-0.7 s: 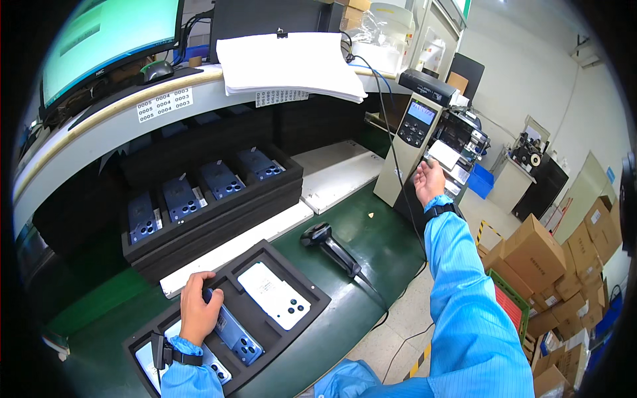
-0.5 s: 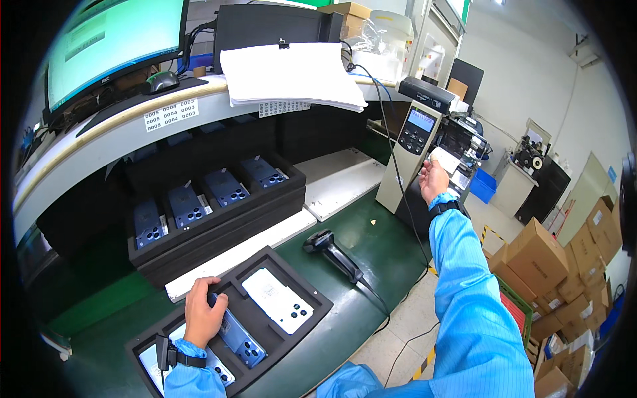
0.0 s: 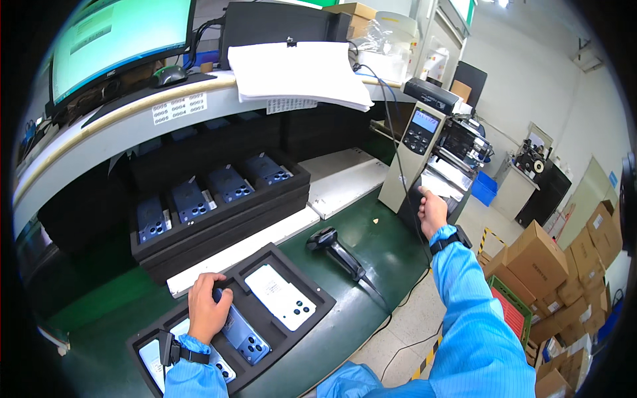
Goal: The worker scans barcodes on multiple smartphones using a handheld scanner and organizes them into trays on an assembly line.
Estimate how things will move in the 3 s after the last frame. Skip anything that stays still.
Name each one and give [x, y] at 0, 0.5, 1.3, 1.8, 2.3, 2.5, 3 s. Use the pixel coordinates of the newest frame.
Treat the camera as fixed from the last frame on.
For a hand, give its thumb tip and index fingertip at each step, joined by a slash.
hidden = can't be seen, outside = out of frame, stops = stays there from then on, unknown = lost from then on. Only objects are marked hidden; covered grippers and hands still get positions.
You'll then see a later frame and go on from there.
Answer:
white printed label: [435, 185] [255, 320] [253, 335] hidden hidden hidden hidden
light blue smartphone: [242, 330] [242, 329] [234, 335] [254, 322] [249, 324] [249, 324] hidden
black handheld barcode scanner: [336, 251] [336, 251] [336, 251] [336, 251] [316, 268] [252, 321] [256, 329]
left hand: [227, 293]/[222, 281] [220, 296]/[226, 282] [213, 304]/[223, 286] [241, 297]/[234, 286] [197, 315]/[195, 315] [197, 313]/[197, 310] [213, 308]/[211, 304]
right hand: [421, 188]/[422, 192] [273, 333]/[284, 337] [261, 327]/[240, 310] [348, 256]/[355, 231] [311, 275]/[307, 258] [260, 338]/[251, 285] [262, 337]/[247, 290]

